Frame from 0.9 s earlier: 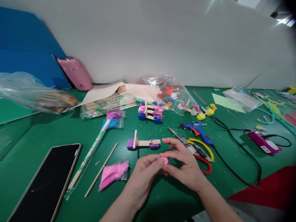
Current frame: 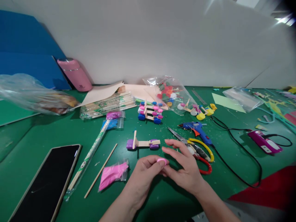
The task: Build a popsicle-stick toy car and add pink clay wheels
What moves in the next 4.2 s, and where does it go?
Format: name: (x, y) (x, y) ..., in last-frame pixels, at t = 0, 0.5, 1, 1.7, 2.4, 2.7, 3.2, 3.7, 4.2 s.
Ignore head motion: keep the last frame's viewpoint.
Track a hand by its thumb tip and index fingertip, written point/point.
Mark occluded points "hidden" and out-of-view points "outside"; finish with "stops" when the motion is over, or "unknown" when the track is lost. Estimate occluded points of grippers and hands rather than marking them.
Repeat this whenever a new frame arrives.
left hand: (168, 162)/(169, 167) (167, 161)/(169, 165) (169, 162)/(170, 168) (167, 161)/(169, 165) (166, 160)/(168, 162) (162, 157)/(167, 159) (158, 152)/(163, 157) stops
right hand: (165, 165)/(161, 151) (165, 164)/(161, 149) (164, 166)/(160, 158) (163, 164)/(158, 155) (162, 164)/(158, 152) unknown

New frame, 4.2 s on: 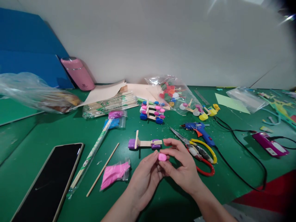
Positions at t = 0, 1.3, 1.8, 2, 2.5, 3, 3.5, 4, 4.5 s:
small pink clay piece: (162, 157) (154, 139) (154, 140) (152, 141) stops
left hand: (159, 152)/(165, 156) (154, 158)/(149, 148) (154, 157)/(149, 145) (153, 157)/(151, 145) (153, 157)/(151, 145) (153, 156)/(151, 144) (153, 156)/(152, 144) (154, 155)/(151, 143) (152, 162)/(149, 144)
right hand: (162, 161)/(159, 153) (155, 143)/(151, 137) (154, 144)/(151, 138) (152, 145)/(149, 139) (152, 145)/(148, 139) (152, 145)/(148, 139) (152, 145)/(147, 140) (152, 147)/(147, 136) (151, 146)/(148, 136)

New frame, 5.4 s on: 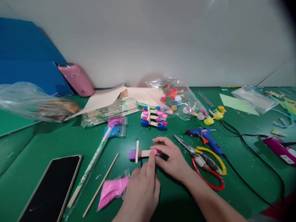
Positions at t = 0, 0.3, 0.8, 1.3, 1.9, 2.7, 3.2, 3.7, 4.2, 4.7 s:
left hand: (150, 174)/(154, 150) (151, 176)/(157, 152) (151, 175)/(156, 154) (151, 175)/(157, 154) (152, 175)/(157, 154) (152, 174)/(155, 149) (152, 174)/(155, 150) (152, 176)/(155, 151) (155, 175)/(147, 151) (154, 174)/(147, 150)

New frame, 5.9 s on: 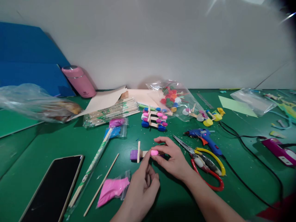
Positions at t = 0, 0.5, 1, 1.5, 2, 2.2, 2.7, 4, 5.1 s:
left hand: (157, 174)/(150, 153) (157, 173)/(151, 152) (158, 175)/(150, 153) (158, 174)/(148, 152) (158, 174)/(149, 153) (158, 174)/(149, 153) (159, 174)/(150, 153) (160, 176)/(151, 152) (159, 219)/(168, 204)
right hand: (156, 156)/(151, 151) (156, 156)/(151, 150) (156, 156)/(152, 150) (158, 159)/(154, 147) (154, 156)/(150, 151) (155, 156)/(151, 151) (155, 157)/(151, 151) (156, 158)/(151, 149) (158, 162)/(156, 148)

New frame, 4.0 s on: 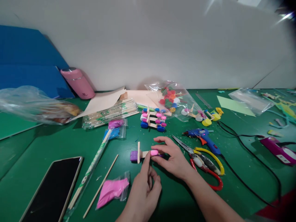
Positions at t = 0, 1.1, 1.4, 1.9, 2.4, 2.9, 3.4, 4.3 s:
left hand: (159, 177)/(150, 152) (158, 219)/(167, 204) (158, 218)/(166, 205) (154, 213)/(162, 202) (149, 201)/(153, 181) (153, 175)/(147, 155) (152, 172)/(147, 152) (153, 172)/(148, 153)

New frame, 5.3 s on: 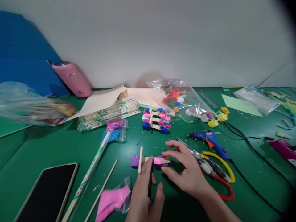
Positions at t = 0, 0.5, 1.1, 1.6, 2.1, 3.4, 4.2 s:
left hand: (156, 181)/(151, 157) (157, 183)/(153, 159) (159, 183)/(154, 159) (160, 185)/(155, 161) (160, 184)/(155, 160) (158, 182)/(154, 159) (157, 183)/(157, 162)
right hand: (165, 167)/(162, 156) (163, 194)/(168, 161) (158, 189)/(164, 156) (158, 185)/(166, 155) (164, 200)/(167, 160) (169, 175)/(169, 153) (158, 165)/(155, 161)

